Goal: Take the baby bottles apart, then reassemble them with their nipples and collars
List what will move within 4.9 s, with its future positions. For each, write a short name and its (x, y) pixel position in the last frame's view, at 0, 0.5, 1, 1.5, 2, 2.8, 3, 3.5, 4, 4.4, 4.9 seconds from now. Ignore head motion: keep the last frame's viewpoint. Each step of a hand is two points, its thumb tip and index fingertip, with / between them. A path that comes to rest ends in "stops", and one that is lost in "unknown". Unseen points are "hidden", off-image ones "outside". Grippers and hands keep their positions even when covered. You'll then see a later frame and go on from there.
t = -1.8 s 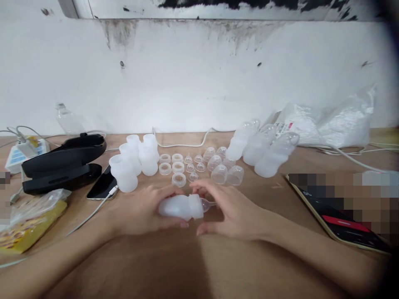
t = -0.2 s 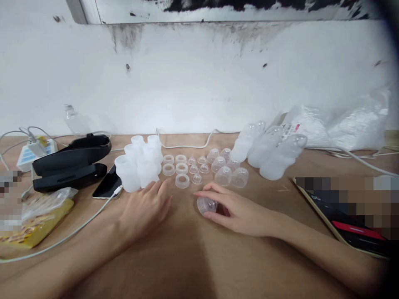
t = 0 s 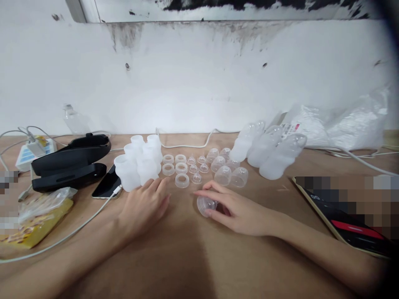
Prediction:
translucent screw collar: (205, 205) (191, 215) (180, 204) (170, 187) (170, 179) stops
clear bottle nipple: (212, 206) (201, 215) (213, 188) (208, 194) (206, 185) (206, 179) stops
frosted baby bottle body: (274, 164) (274, 164) (274, 164) (274, 164) (274, 164) (274, 164) (274, 164) (274, 164) (286, 182) (189, 215) (187, 213)
translucent screw collar: (288, 150) (288, 150) (288, 150) (288, 150) (288, 150) (288, 150) (288, 150) (293, 156) (299, 162) (204, 207) (203, 200)
clear bottle nipple: hidden hidden hidden hidden hidden hidden hidden hidden hidden (214, 205) (217, 198)
clear dome bottle cap: (297, 141) (297, 141) (297, 141) (297, 141) (297, 141) (297, 141) (297, 141) (303, 145) (309, 150) (216, 206) (221, 198)
left hand: (166, 194)/(169, 182) (198, 223)/(195, 211) (180, 209)/(178, 192) (164, 199)/(176, 198) (168, 195)/(179, 184) (170, 197)/(185, 187) (170, 197)/(184, 186) (173, 196)/(182, 187) (181, 202)/(190, 185) (194, 227)/(200, 198) (194, 223)/(198, 196)
right hand: (208, 210)/(193, 195) (202, 220)/(193, 208) (213, 194)/(203, 182) (212, 198)/(200, 185) (208, 187)/(206, 184) (209, 179)/(207, 177) (208, 179)/(207, 177) (243, 143)/(255, 127) (275, 168)/(291, 163) (200, 225)/(195, 204) (201, 216)/(197, 201)

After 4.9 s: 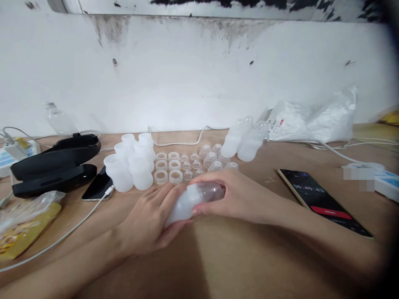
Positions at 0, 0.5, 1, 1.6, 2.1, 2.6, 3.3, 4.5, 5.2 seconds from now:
frosted baby bottle body: (180, 208) (179, 211) (172, 208) (166, 203) (166, 203) (178, 213) (184, 215) (114, 202) (114, 190)
translucent screw collar: (195, 195) (197, 197) (195, 199) (185, 186) (183, 187) (197, 210) (199, 211) (200, 223) (194, 222)
clear bottle nipple: (209, 192) (211, 193) (207, 193) (193, 177) (192, 178) (210, 209) hidden (202, 221) (197, 220)
clear dome bottle cap: (212, 192) (217, 192) (214, 193) (244, 176) (220, 183) stops
left hand: (187, 218)/(191, 192) (188, 220)/(191, 189) (183, 227)/(190, 195) (177, 207)/(179, 186) (179, 209)/(179, 188) (180, 220)/(188, 198) (181, 214)/(185, 203) (119, 206)/(107, 189) (122, 197)/(106, 188)
right hand: (194, 210)/(190, 197) (198, 211)/(194, 199) (199, 213)/(194, 210) (244, 189)/(239, 173) (219, 191)/(218, 176) (203, 220)/(192, 185) (190, 207)/(201, 223) (204, 235)/(190, 211) (196, 225)/(189, 215)

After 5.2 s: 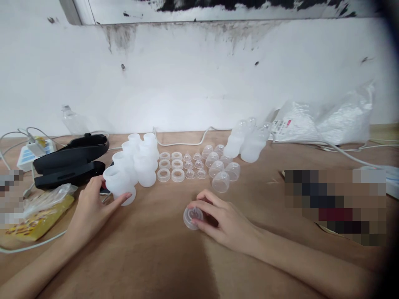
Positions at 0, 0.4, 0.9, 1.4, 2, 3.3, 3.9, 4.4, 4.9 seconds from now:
translucent screw collar: (193, 217) (193, 217) (192, 217) (187, 204) (180, 189) (181, 189) hidden hidden hidden
clear bottle nipple: (196, 215) (196, 216) (196, 217) (195, 198) (193, 183) stops
frosted baby bottle body: (233, 147) (233, 147) (233, 147) (233, 147) (233, 147) (237, 146) (190, 191) (168, 199) (160, 197)
translucent screw collar: hidden hidden hidden hidden hidden (248, 132) (219, 185) (198, 188) (188, 183)
clear bottle nipple: hidden hidden hidden hidden hidden hidden (232, 182) (210, 185) (197, 178)
clear dome bottle cap: (243, 127) (243, 127) (243, 127) (243, 127) (243, 127) hidden (235, 182) (245, 184) (251, 186)
left hand: (127, 192)/(114, 183) (128, 188)/(115, 182) (152, 210)/(143, 182) (186, 212)/(190, 197) (179, 194)/(179, 186) (179, 194)/(185, 187) (193, 205)/(196, 176) (171, 212)/(176, 184) (166, 207)/(165, 182)
right hand: (195, 220)/(189, 211) (195, 220)/(189, 212) (194, 219)/(193, 217) (197, 193)/(194, 196) (196, 185)/(190, 172) (244, 139)/(245, 129) (227, 186)/(219, 178) unknown

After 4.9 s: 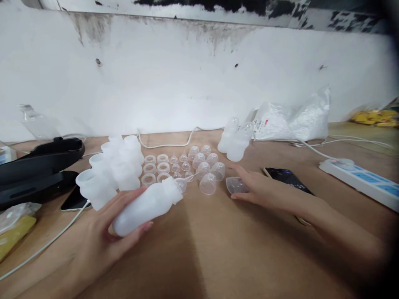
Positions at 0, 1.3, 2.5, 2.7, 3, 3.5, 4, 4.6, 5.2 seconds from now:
frosted baby bottle body: (142, 209) (163, 202) (128, 223) (155, 240) (146, 216) (129, 205) (125, 192) (124, 185) (120, 186)
translucent screw collar: (173, 190) (192, 195) (181, 232) (180, 232) (179, 232) (178, 231) (179, 231) (179, 232) (180, 218)
clear bottle nipple: (183, 184) hidden hidden hidden hidden (186, 236) hidden hidden (188, 216)
clear dome bottle cap: (236, 185) (223, 187) stops
left hand: (149, 221)/(147, 192) (164, 216)/(168, 186) (124, 239)/(109, 218) (137, 250)/(150, 227) (141, 230)/(139, 217) (133, 244)/(136, 221) (137, 221)/(139, 200) (134, 211)/(137, 191) (183, 226)/(182, 215)
right hand: (232, 194)/(224, 167) (188, 208)/(184, 190) (182, 248)/(168, 224) (182, 247)/(168, 222) (177, 248)/(167, 221) (177, 248)/(168, 221) (177, 248)/(169, 221) (179, 251)/(166, 218) (188, 222)/(188, 215)

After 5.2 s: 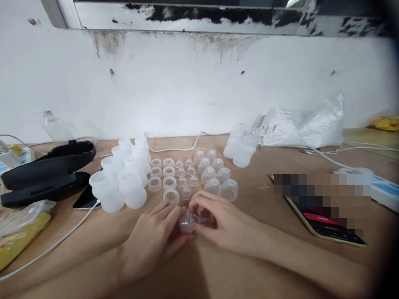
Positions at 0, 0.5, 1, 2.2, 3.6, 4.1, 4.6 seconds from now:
translucent screw collar: (185, 222) (180, 229) (154, 198) stops
clear bottle nipple: (193, 220) (188, 225) (196, 191) (199, 194) stops
frosted baby bottle body: (243, 154) (243, 154) (243, 154) (243, 154) (172, 253) hidden hidden
translucent screw collar: (249, 141) (249, 141) (249, 141) (249, 141) (206, 246) hidden hidden
clear dome bottle cap: (253, 135) (253, 135) (253, 135) (253, 135) (229, 245) (226, 213) (220, 206)
left hand: (188, 230)/(187, 219) (183, 232)/(185, 223) (154, 204)/(159, 194) (157, 198)/(162, 191) (170, 264)/(189, 219) unknown
right hand: (193, 226)/(192, 219) (194, 227)/(187, 227) (200, 193)/(198, 186) (202, 173)/(201, 161) (214, 258)/(199, 223) (227, 219)/(218, 197) (214, 218)/(208, 198)

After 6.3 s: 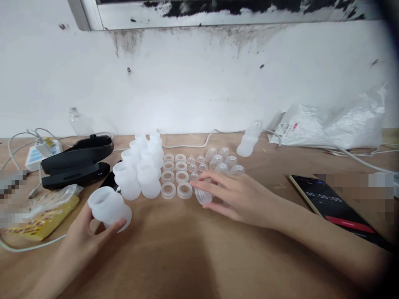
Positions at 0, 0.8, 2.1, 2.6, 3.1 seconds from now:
frosted baby bottle body: (110, 208) (122, 188) stops
translucent screw collar: (202, 194) (202, 216) (167, 212) (171, 207) (185, 207)
clear bottle nipple: (208, 194) (205, 214) (205, 208) (200, 204) (205, 202)
left hand: (121, 210)/(111, 193) (134, 193)/(121, 180) (157, 214)/(164, 213) (160, 209)/(168, 206) (179, 212)/(187, 207)
right hand: (206, 202)/(193, 186) (208, 225)/(198, 215) (206, 211)/(199, 206) (202, 207)/(193, 201) (205, 205)/(197, 200)

